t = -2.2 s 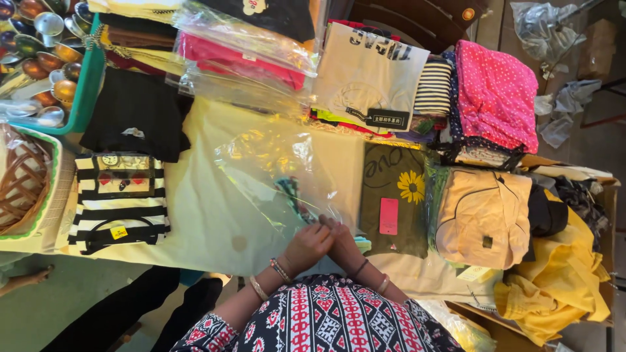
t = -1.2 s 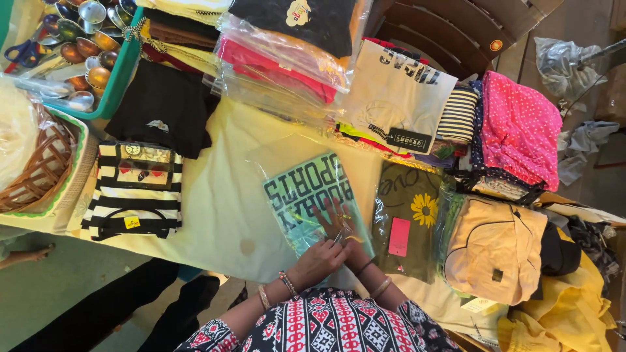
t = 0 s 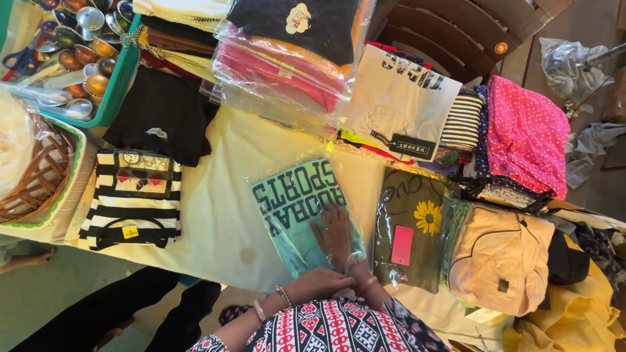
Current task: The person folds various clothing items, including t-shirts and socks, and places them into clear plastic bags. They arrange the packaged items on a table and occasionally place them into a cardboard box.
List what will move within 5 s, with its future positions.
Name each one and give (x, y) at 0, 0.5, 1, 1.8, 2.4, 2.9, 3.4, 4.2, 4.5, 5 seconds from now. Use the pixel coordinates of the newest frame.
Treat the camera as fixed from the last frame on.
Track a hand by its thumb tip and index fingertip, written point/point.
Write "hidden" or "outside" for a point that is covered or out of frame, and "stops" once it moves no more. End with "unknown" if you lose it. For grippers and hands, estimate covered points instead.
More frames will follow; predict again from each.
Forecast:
mint green HOORAY SPORTS t-shirt: (306, 213) (299, 211) (306, 209) (305, 212) (310, 209) (303, 216) (402, 229) (404, 239) (408, 239) (411, 240)
clear plastic bag: (306, 215) (299, 213) (306, 212) (308, 215) (316, 220) (306, 224) (401, 236) (401, 248) (405, 249) (408, 250)
left hand: (341, 293)/(352, 287) (342, 288)/(352, 280) (346, 289)/(354, 282) (342, 294)/(355, 284) (318, 276)/(323, 253) (286, 242)/(275, 234) (360, 244)/(358, 219) (370, 233)/(365, 209) (384, 234)/(370, 199) (371, 256)/(360, 226)
right hand: (310, 226)/(320, 213) (298, 195)/(312, 170) (304, 241)/(312, 213) (301, 247)/(301, 220) (374, 280)/(374, 281) (340, 234)/(352, 223) (427, 273)/(448, 264) (411, 280)/(429, 268) (418, 261)/(436, 249) (415, 274)/(437, 264)

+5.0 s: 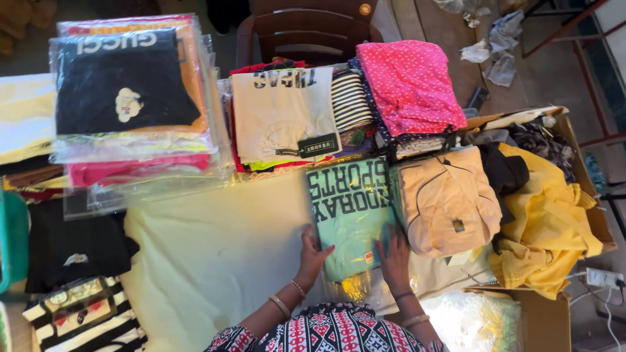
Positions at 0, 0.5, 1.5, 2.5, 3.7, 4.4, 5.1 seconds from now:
mint green HOORAY SPORTS t-shirt: (354, 217) (350, 217) (273, 240) (173, 247) (179, 242) stops
clear plastic bag: (356, 227) (351, 226) (273, 248) (179, 261) (180, 253) stops
left hand: (333, 247)/(312, 225) (325, 247)/(315, 223) (242, 269)/(231, 240) (138, 273)/(104, 249) (305, 178)/(299, 153) (330, 238)/(325, 217) (328, 237)/(322, 217)
right hand: (377, 242)/(390, 224) (368, 239)/(395, 221) (297, 249)/(302, 235) (241, 229)/(237, 208) (366, 254)/(368, 239) (402, 323)/(409, 350) outside

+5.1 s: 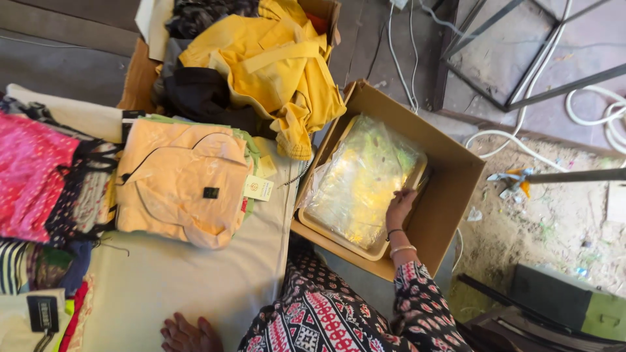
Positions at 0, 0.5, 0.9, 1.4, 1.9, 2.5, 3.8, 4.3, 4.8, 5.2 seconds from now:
clear plastic bag: (364, 181) (292, 178) (162, 332) (160, 327) (166, 330) (156, 336) outside outside (154, 344) (156, 342)
left hand: (200, 316)/(174, 315) (203, 314)/(179, 306) outside/(152, 327) outside outside outside outside outside outside outside
right hand: (399, 192)/(404, 189) (345, 190)/(333, 186) (180, 291)/(178, 301) (174, 291)/(172, 289) (182, 299)/(175, 297) (178, 300)/(175, 296) (217, 326)/(190, 318) (206, 323)/(188, 316) (210, 313)/(194, 302) (210, 310)/(198, 298)

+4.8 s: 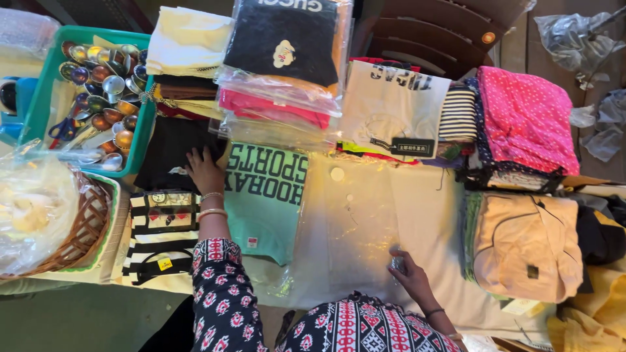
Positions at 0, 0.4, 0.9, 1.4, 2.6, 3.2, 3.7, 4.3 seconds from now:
clear plastic bag: (361, 223) (363, 224) (359, 221) (358, 186) (358, 186) (358, 186) (353, 223) (356, 220)
black t-shirt with small logo: (178, 154) (177, 155) (179, 157) (343, 224) (371, 233) (399, 243) (428, 288) (436, 298)
left hand: (215, 162)/(204, 143) (200, 157)/(194, 152) (169, 162)/(162, 158) (363, 247)/(365, 220) (366, 250)/(370, 232) (367, 285)/(364, 256) (369, 279)/(364, 259) (364, 272)/(370, 256)
right hand: (390, 269)/(394, 252) (392, 269)/(396, 254) (391, 269)/(393, 255) (391, 253)/(393, 242) (372, 232)/(367, 229) (399, 242)/(401, 232) (427, 298)/(436, 290) (434, 309)/(444, 303)

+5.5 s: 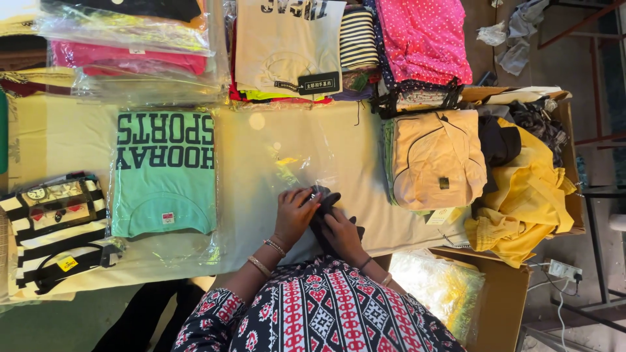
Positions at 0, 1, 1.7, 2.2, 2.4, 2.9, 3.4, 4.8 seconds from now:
clear plastic bag: (291, 159) (280, 141) (271, 148) (266, 152) (269, 149) (284, 144) (281, 146) (268, 133)
black t-shirt with small logo: (331, 217) (323, 200) (313, 199) (315, 197) (315, 198) (328, 219) (342, 228) (229, 168)
left hand: (317, 206)/(319, 194) (312, 209)/(324, 192) (303, 203)/(310, 187) (307, 202)/(307, 188) (286, 188)/(284, 172) (267, 178)/(268, 156) (266, 176)/(269, 153) (207, 173)/(197, 155)
right hand: (323, 228)/(324, 219) (327, 216)/(330, 195) (341, 201)/(335, 182) (321, 209)/(319, 202) (332, 196)/(348, 175) (355, 216)/(358, 210) (355, 233)/(355, 209) (259, 166)/(256, 153)

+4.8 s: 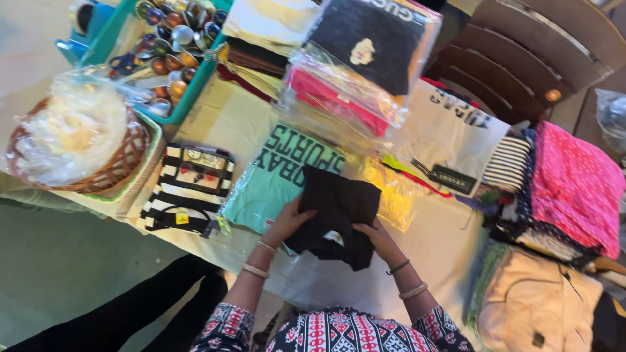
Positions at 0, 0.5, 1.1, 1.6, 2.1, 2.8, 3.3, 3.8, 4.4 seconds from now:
black t-shirt with small logo: (335, 217) (249, 124) (241, 120) stops
folded striped shirts, black-and-white on top: (190, 189) (190, 189) (206, 190) (202, 208) (186, 212) (217, 224) (372, 260) (375, 249) (382, 255)
left hand: (315, 212)/(313, 192) (229, 117)/(226, 101) (209, 177)/(206, 157) (196, 185)/(198, 177) (191, 198)/(191, 187) (188, 239)/(195, 213) (350, 236)/(355, 230) (343, 253)/(336, 220) (359, 271)/(363, 239)
right hand: (356, 226)/(354, 213) (272, 151)/(282, 122) (331, 185)/(331, 175) (348, 231)/(347, 220) (221, 216)/(218, 172) (259, 231)/(249, 211) (391, 241)/(390, 231) (372, 260)/(391, 238) (363, 257)/(373, 244)

